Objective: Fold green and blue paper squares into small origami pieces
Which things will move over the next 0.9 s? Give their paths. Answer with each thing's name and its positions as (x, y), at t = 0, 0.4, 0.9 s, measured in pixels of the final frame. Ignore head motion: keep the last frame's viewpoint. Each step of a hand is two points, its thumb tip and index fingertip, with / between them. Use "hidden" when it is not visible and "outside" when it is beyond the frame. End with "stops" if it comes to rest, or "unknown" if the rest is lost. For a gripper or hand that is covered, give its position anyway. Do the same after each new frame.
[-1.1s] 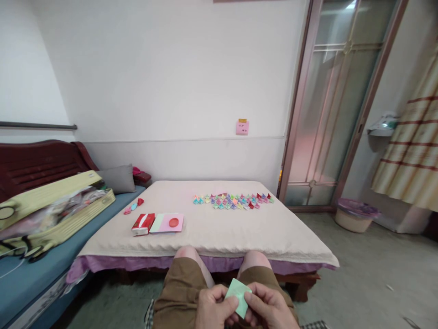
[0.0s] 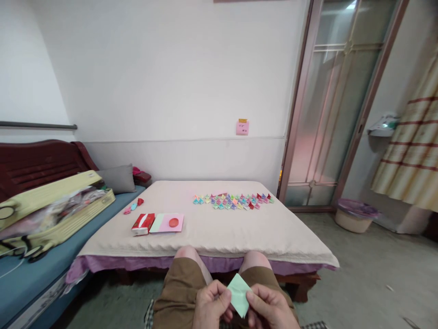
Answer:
left hand: (231, 286)/(230, 301) (240, 295)/(231, 288) (242, 310)/(236, 287)
right hand: (244, 290)/(249, 308) (242, 294)/(242, 304) (240, 296)/(240, 302)

